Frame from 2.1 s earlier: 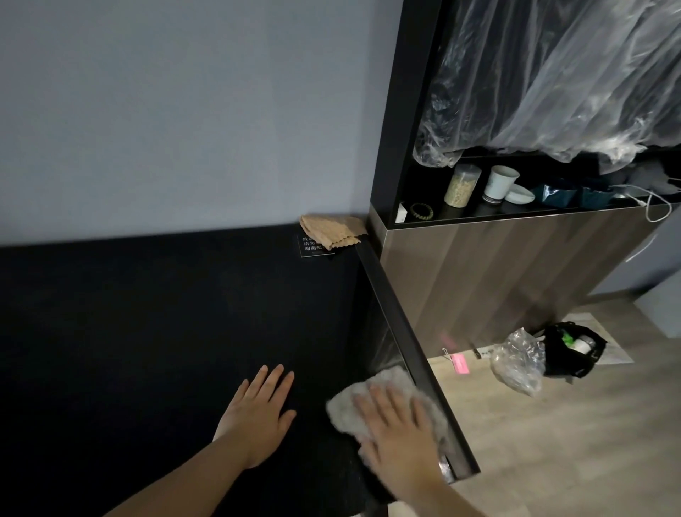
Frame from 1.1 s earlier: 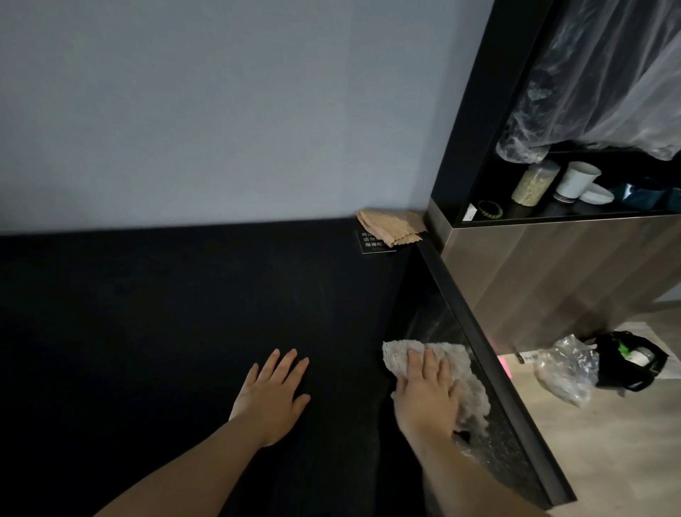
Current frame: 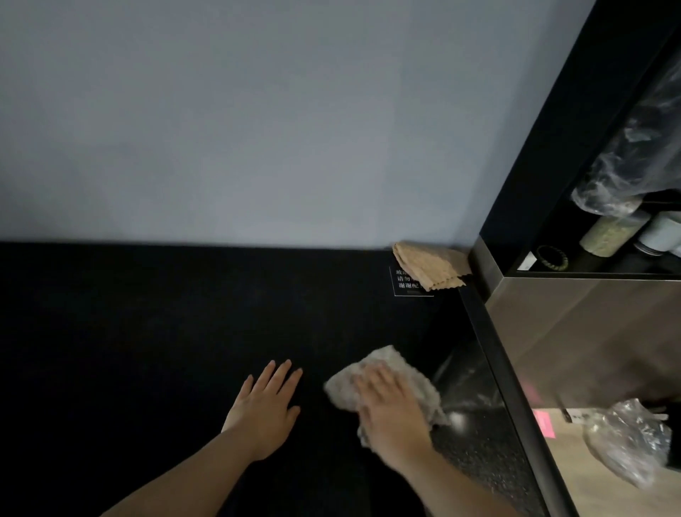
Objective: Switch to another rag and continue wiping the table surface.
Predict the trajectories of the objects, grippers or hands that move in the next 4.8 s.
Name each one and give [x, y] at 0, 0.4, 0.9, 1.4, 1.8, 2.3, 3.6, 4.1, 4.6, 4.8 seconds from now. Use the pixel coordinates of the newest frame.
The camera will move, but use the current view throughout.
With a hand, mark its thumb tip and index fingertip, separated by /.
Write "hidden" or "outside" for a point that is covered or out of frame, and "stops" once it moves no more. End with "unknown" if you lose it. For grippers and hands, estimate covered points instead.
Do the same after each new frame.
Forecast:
light gray rag: [383, 390] [359, 368] [385, 338] [397, 341] [386, 328] [333, 323] [373, 312] [323, 323] [378, 305] [336, 312]
left hand: [301, 400]/[300, 359] [292, 368]/[284, 331] [288, 370]/[287, 329] [290, 368]/[286, 329] [289, 354]/[275, 312] [289, 344]/[277, 308] [290, 345]/[278, 307] [289, 345]/[278, 308] [279, 338]/[278, 307] [282, 337]/[279, 305]
right hand: [364, 411]/[360, 395] [335, 386]/[328, 370] [359, 347]/[356, 316] [366, 335]/[373, 307] [357, 321]/[366, 297] [310, 335]/[307, 307] [346, 312]/[354, 284] [317, 337]/[305, 305] [356, 308]/[363, 284] [329, 327]/[322, 298]

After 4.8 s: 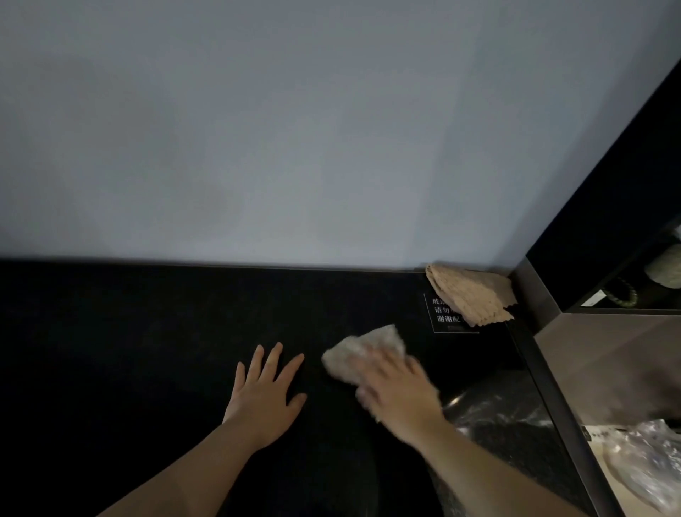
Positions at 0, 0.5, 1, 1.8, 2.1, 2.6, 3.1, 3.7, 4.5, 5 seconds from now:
light gray rag: [370, 359] [410, 347] [343, 357] [361, 321] [343, 318] [335, 294] [374, 298] [381, 329] [334, 348] [321, 331]
left hand: [305, 388]/[299, 345] [305, 387]/[290, 342] [305, 387]/[289, 343] [305, 369]/[281, 319] [303, 368]/[281, 318] [305, 369]/[282, 316] [304, 369]/[281, 316] [306, 367]/[282, 315] [274, 370]/[264, 317] [228, 375]/[227, 321]
right hand: [362, 378]/[353, 341] [380, 355]/[386, 321] [327, 376]/[313, 344] [357, 335]/[349, 307] [326, 334]/[318, 303] [332, 311]/[324, 284] [369, 318]/[363, 293] [361, 351]/[360, 320] [315, 367]/[312, 333] [303, 347]/[320, 319]

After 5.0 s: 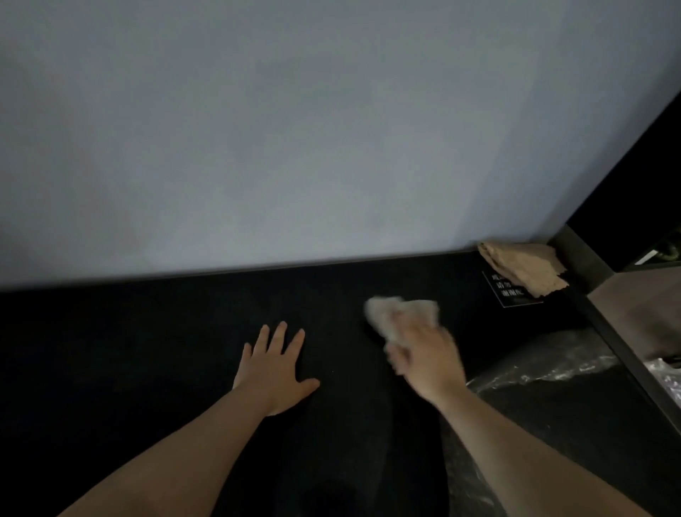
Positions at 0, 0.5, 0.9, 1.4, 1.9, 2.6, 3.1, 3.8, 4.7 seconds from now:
light gray rag: [403, 320] [419, 308] [418, 294] [403, 281] [380, 271] [368, 290] [425, 289] [340, 336] [333, 318]
left hand: [319, 377]/[301, 323] [315, 373]/[297, 323] [316, 372]/[295, 321] [317, 375]/[295, 319] [317, 374]/[295, 318] [316, 374]/[294, 319] [315, 373]/[294, 322] [271, 377]/[256, 330] [240, 397]/[227, 344]
right hand: [392, 338]/[396, 308] [394, 315]/[403, 287] [393, 302]/[402, 280] [380, 287]/[388, 259] [360, 282]/[359, 254] [363, 307]/[353, 285] [411, 306]/[415, 279] [338, 358]/[328, 332] [327, 333]/[321, 304]

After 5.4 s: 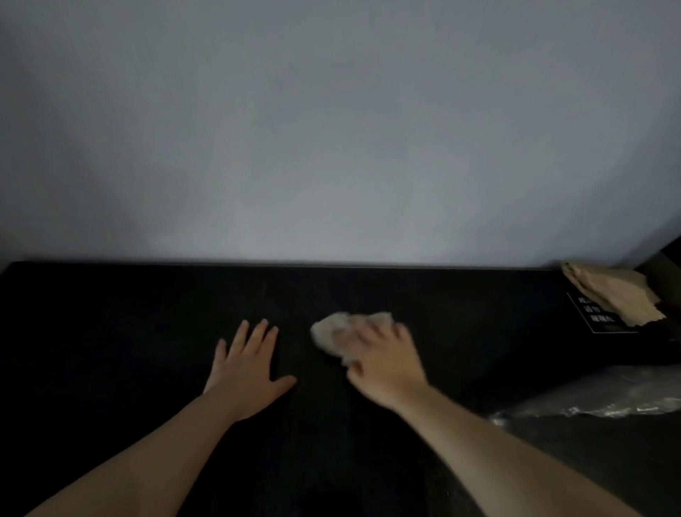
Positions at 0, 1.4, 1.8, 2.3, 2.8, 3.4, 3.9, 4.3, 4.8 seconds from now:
light gray rag: [351, 334] [410, 295] [371, 299] [375, 292] [372, 274] [304, 273] [322, 286] [363, 295] [348, 316]
left hand: [295, 371]/[274, 319] [284, 370]/[268, 316] [284, 371]/[268, 318] [227, 355]/[207, 305] [224, 358]/[207, 306] [225, 357]/[209, 305] [226, 357]/[209, 305] [224, 357]/[210, 305] [216, 366]/[209, 314]
right hand: [348, 356]/[334, 323] [395, 310]/[403, 283] [367, 314]/[367, 289] [364, 307]/[373, 288] [357, 291]/[373, 271] [292, 283]/[291, 253] [310, 299]/[312, 270] [354, 313]/[364, 284] [330, 327]/[342, 300]

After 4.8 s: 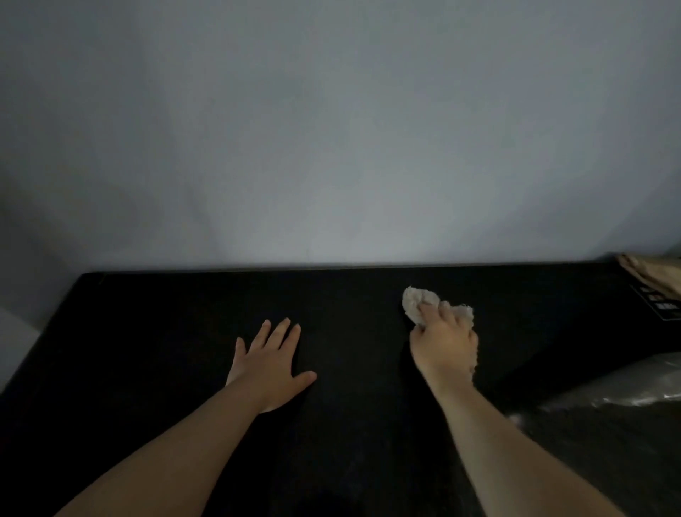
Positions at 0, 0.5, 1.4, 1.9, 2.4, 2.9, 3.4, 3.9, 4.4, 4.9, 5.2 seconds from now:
light gray rag: [436, 314] [395, 340] [293, 351] [277, 359] [290, 333] [293, 357] [329, 316] [345, 288] [324, 276] [264, 287] [259, 273]
left hand: [315, 369]/[296, 318] [306, 372]/[296, 329] [250, 388]/[240, 336] [248, 387]/[240, 333] [248, 389]/[240, 334] [248, 388]/[238, 333] [248, 389]/[238, 336] [209, 363]/[194, 318] [200, 364]/[182, 316] [187, 358]/[176, 314] [86, 373]/[94, 326]
right hand: [420, 325]/[426, 299] [376, 350]/[377, 319] [278, 368]/[270, 330] [270, 379]/[250, 350] [297, 360]/[285, 336] [299, 387]/[285, 362] [329, 332]/[329, 319] [335, 299]/[339, 284] [314, 289]/[316, 265] [252, 300]/[254, 269] [252, 290]/[251, 265]

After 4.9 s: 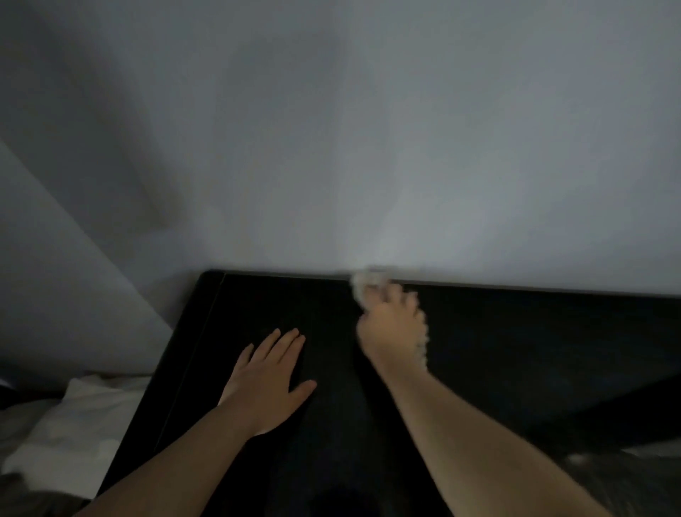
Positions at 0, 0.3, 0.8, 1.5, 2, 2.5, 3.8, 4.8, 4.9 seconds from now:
light gray rag: [383, 301] [376, 285] [351, 288] [285, 292] [274, 278] [222, 355] [366, 399] [168, 443] [147, 455]
left hand: [315, 369]/[300, 321] [233, 378]/[224, 326] [223, 388]/[213, 362] [198, 389]/[196, 369] [188, 400]/[182, 377] [185, 399]/[183, 378] [216, 464]/[218, 399] [104, 516]/[130, 429] outside/[122, 438]
right hand: [372, 313]/[371, 280] [370, 302]/[366, 276] [341, 304]/[345, 277] [289, 306]/[282, 283] [269, 293]/[268, 264] [211, 387]/[199, 366] [357, 415]/[355, 366] [162, 467]/[125, 424] [162, 488]/[119, 454]

